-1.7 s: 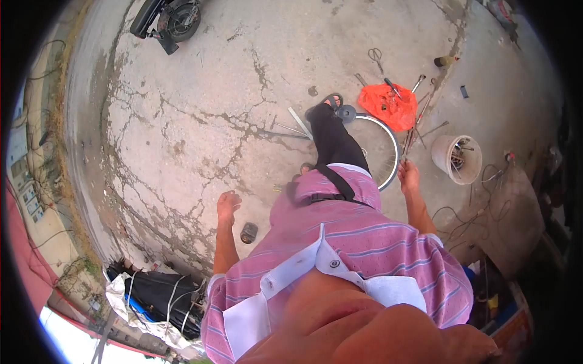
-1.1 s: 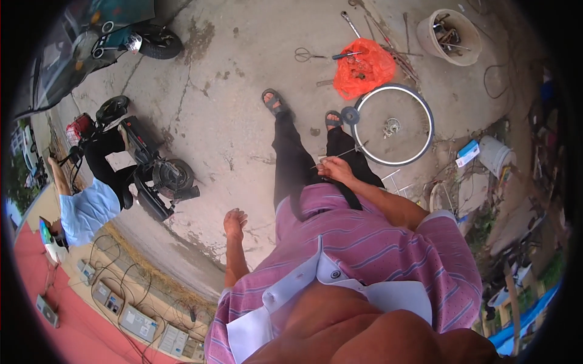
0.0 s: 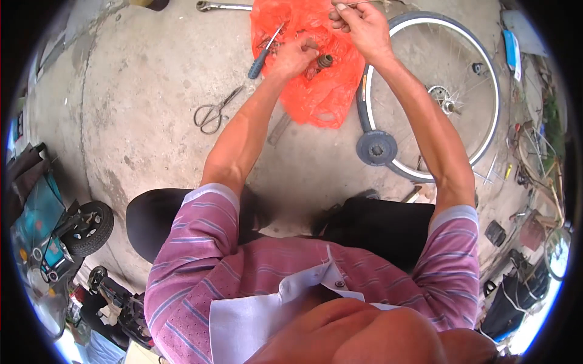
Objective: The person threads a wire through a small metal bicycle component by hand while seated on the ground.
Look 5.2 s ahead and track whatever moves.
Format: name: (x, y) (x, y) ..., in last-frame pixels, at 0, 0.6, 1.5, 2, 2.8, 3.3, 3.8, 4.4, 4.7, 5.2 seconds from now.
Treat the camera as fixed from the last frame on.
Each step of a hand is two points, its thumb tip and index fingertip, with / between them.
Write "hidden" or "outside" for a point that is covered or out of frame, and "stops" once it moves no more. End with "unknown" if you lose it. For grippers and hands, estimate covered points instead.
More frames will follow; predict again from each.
stepped cylindrical metal hub part: (324, 61) (331, 63) (474, 242) (392, 187) hidden hidden hidden (443, 4) (449, 2) outside
thin metal wire spoke: (353, 5) (393, 7) (543, 80) (522, 89) hidden hidden hidden hidden hidden hidden
left hand: (316, 50)/(317, 46) (330, 67)/(327, 52) (413, 117)/(414, 71) (364, 94)/(331, 8) (343, 35)/outside (290, 48)/(288, 43) (306, 46)/(304, 46) (306, 50)/(303, 45) (312, 36)/(307, 32) outside
right hand: (345, 7)/(341, 1) (386, 2)/outside (527, 68)/(497, 48) (467, 12)/outside unknown

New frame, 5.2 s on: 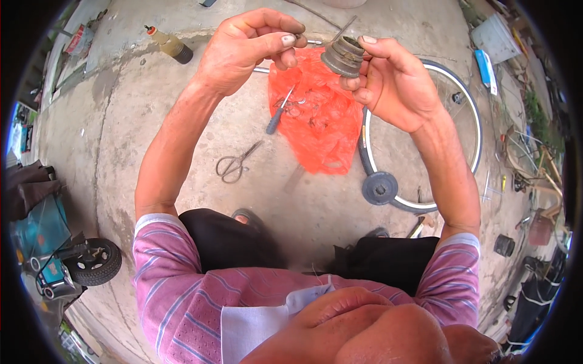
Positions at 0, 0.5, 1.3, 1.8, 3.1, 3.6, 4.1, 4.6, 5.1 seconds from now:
stepped cylindrical metal hub part: (343, 56) (340, 62) (356, 69) (360, 64) (352, 69) (350, 71) (352, 74) (350, 72) (347, 70)
thin metal wire spoke: hidden hidden hidden (430, 120) (423, 121) (416, 128) (408, 134) (410, 122) (404, 123)
tiny metal clip: (299, 36) (288, 38) (307, 49) hidden hidden hidden hidden hidden hidden
left hand: (287, 37)/(298, 28) (276, 41)/(283, 31) (293, 51)/(298, 42) (312, 71)/(320, 63) (314, 73)/(322, 56) (313, 77)/(324, 61) (315, 84)/(326, 73) (310, 77)/(323, 65) (314, 78)/(316, 64)
right hand: (367, 37)/(338, 48) (371, 38)/(339, 52) (391, 45)/(355, 56) (360, 95)/(370, 35) (348, 96)/(354, 41) (343, 98)/(353, 46) (343, 97)/(352, 47) (340, 96)/(345, 46) (337, 95)/(346, 46)

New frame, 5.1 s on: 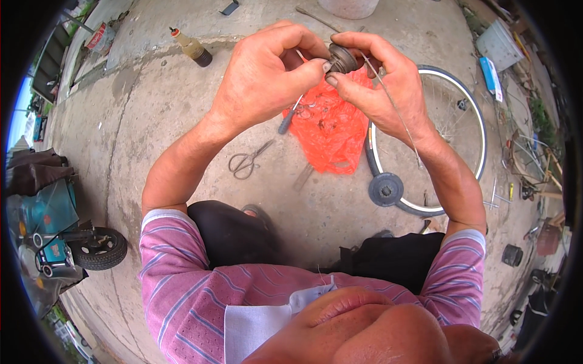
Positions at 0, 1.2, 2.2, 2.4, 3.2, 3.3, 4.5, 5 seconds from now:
stepped cylindrical metal hub part: (342, 59) (336, 62) (319, 60) (317, 57) (324, 62) (323, 62) (326, 63) (328, 63)
thin metal wire spoke: (392, 100) (384, 102) (389, 61) (413, 81) (430, 90) (432, 86) (390, 98) (399, 99)
left hand: (316, 66)/(317, 55) (320, 63)/(318, 50) (304, 62)/(313, 44) (301, 58)/(310, 37) (311, 65)/(318, 41) (311, 64)/(318, 41) (317, 68)/(322, 40) (319, 77)/(324, 42)
right hand: (334, 78)/(340, 41) (329, 78)/(338, 43) (386, 68)/(361, 43) (400, 71)/(362, 60) (387, 70)/(364, 70) (388, 68)/(365, 68) (336, 84)/(344, 52) (338, 75)/(346, 50)

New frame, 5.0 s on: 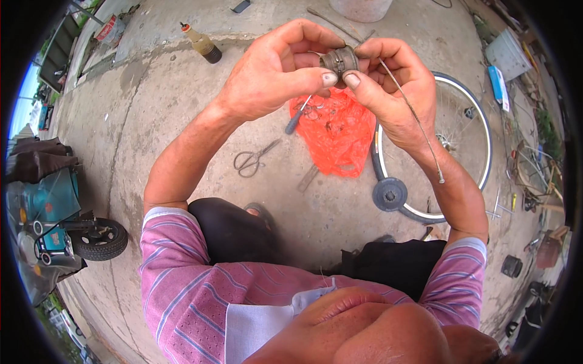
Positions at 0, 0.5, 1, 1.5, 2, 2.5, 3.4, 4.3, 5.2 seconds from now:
thin metal wire spoke: (408, 104) (414, 94) (413, 96) (450, 65) (443, 64) (439, 72) (437, 72) (440, 76) (456, 75)
left hand: (330, 78)/(336, 43) (332, 72)/(337, 38) (333, 67)/(342, 38) (335, 64)/(342, 42) (334, 62)/(344, 39) (333, 66)/(343, 41) (326, 70)/(334, 48) (322, 72)/(332, 48) (333, 69)/(344, 39)
right hand: (349, 77)/(357, 52) (354, 72)/(358, 40) (352, 74)/(355, 38) (438, 42)/(387, 30) (443, 52)/(393, 37) (392, 67)/(395, 49) (392, 68)/(390, 52) (393, 74)/(390, 59) (393, 64)/(388, 52)

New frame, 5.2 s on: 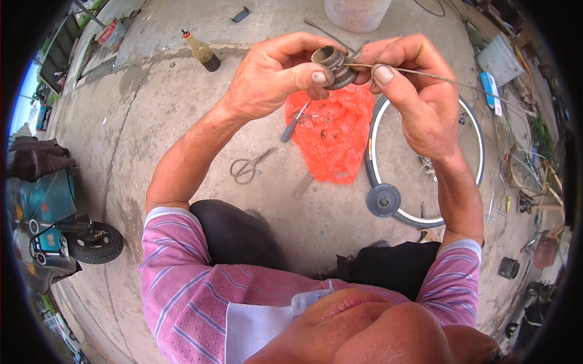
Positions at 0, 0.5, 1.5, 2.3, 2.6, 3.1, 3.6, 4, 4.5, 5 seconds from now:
stepped cylindrical metal hub part: (334, 66) (336, 73) (333, 79) (334, 74) (336, 67) (340, 69) (340, 71) (342, 72) (341, 69) (339, 68)
thin metal wire spoke: (439, 78) (439, 76) (420, 72) (413, 72) (414, 63) (440, 84) (439, 85) (439, 82) (436, 77) (435, 75)
left hand: (328, 76)/(338, 49) (326, 79)/(337, 59) (318, 86)/(338, 62) (321, 75)/(339, 62) (323, 78)/(341, 45) (326, 83)/(342, 44) (326, 84)/(344, 47) (328, 83)/(346, 47) (326, 78)/(343, 46) (324, 77)/(337, 47)
right hand: (382, 70)/(377, 60) (381, 76)/(373, 63) (384, 78)/(378, 66) (386, 76)/(376, 67) (396, 67)/(391, 51) (387, 76)/(387, 60) (383, 76)/(380, 62) (385, 76)/(379, 63) (391, 71)/(385, 58) (388, 70)/(384, 56)

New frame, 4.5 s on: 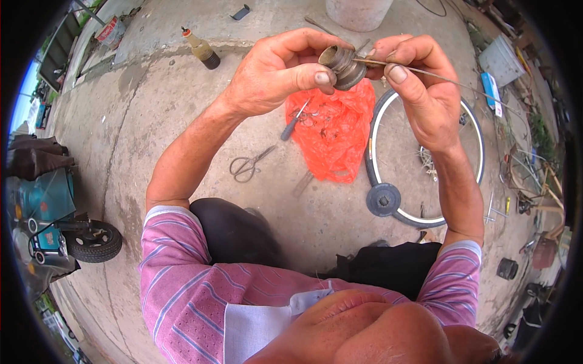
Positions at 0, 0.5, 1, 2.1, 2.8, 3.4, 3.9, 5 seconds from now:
thin metal wire spoke: (439, 77) (439, 75) (412, 62) (389, 51) (370, 62) (376, 50) (371, 56) (377, 50)
left hand: (329, 77)/(345, 44) (326, 76)/(340, 45) (328, 74)/(346, 40) (327, 66)/(328, 60) (318, 72)/(322, 65) stops
right hand: (394, 71)/(389, 57) (391, 70)/(387, 55) (406, 43)/(375, 57) (368, 58)/(357, 70) (355, 63)/(346, 76) (355, 65)/(344, 72) (356, 72)/(345, 80) (355, 69)/(346, 80)

